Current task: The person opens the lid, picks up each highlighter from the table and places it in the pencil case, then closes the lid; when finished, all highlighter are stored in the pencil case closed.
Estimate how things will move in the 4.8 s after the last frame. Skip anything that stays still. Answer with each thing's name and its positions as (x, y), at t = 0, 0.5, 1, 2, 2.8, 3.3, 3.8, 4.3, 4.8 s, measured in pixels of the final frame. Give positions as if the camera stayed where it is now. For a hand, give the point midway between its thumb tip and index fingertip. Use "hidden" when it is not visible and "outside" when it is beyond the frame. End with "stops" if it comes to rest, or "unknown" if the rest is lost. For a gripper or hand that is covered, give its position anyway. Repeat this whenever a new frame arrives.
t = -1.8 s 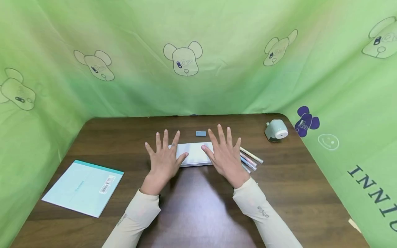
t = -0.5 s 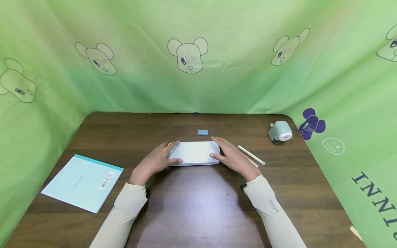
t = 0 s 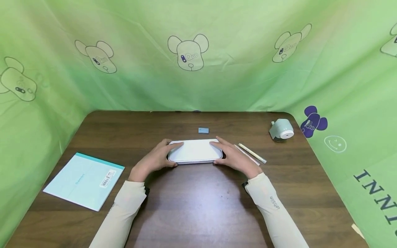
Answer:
left hand: (181, 154) (181, 154) (182, 153) (177, 147) (176, 144) stops
right hand: (215, 153) (215, 151) (216, 149) (223, 132) (223, 129) (222, 128) (222, 127) (227, 127) (254, 138)

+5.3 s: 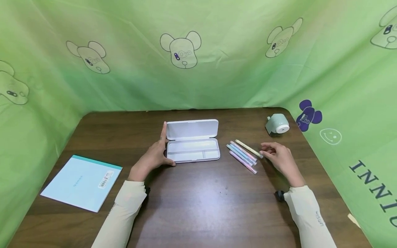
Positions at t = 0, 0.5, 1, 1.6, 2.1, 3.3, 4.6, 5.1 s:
yellow highlighter: (249, 149) (248, 149) (248, 148) (248, 148) (250, 144) (229, 141) (209, 141) (204, 142)
right hand: (265, 149) (264, 155) (264, 156) (265, 156) (267, 151) (247, 145) (226, 143) (220, 143)

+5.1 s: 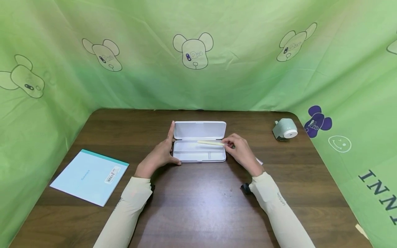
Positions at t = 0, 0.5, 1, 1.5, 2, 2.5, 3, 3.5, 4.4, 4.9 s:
yellow highlighter: (212, 143) (206, 143) (198, 143) (192, 145) (189, 147) stops
right hand: (226, 145) (220, 145) (213, 145) (207, 146) (204, 147) (203, 147) (204, 145) (220, 146) (256, 153) (266, 158)

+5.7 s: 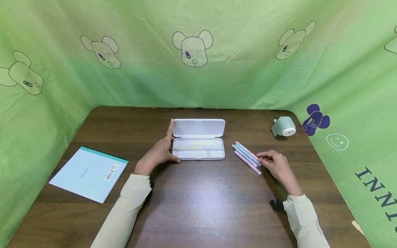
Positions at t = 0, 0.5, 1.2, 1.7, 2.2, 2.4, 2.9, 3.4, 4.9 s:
pink highlighter: (247, 152) (248, 151) (248, 150) (248, 145) (236, 143) (230, 142) (220, 143) (209, 141) (190, 144)
right hand: (263, 160) (263, 160) (263, 159) (262, 154) (251, 149) (245, 147) (234, 147) (223, 144) (204, 143)

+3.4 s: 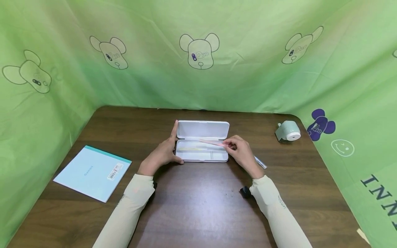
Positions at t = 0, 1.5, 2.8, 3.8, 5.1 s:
pink highlighter: (213, 143) (194, 145) stops
blue highlighter: (260, 162) (260, 162) (260, 162) (260, 162) (252, 151)
right hand: (227, 146) (207, 145) (240, 146) (270, 160) (266, 160)

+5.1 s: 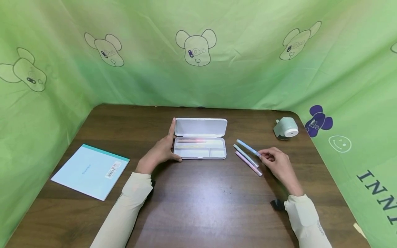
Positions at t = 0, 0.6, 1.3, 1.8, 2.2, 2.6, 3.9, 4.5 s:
blue highlighter: (249, 148) (232, 145) (211, 143) (198, 144) (192, 144) stops
right hand: (264, 157) (247, 151) (226, 148) (214, 145) (207, 144) (205, 142) (258, 149) (263, 162)

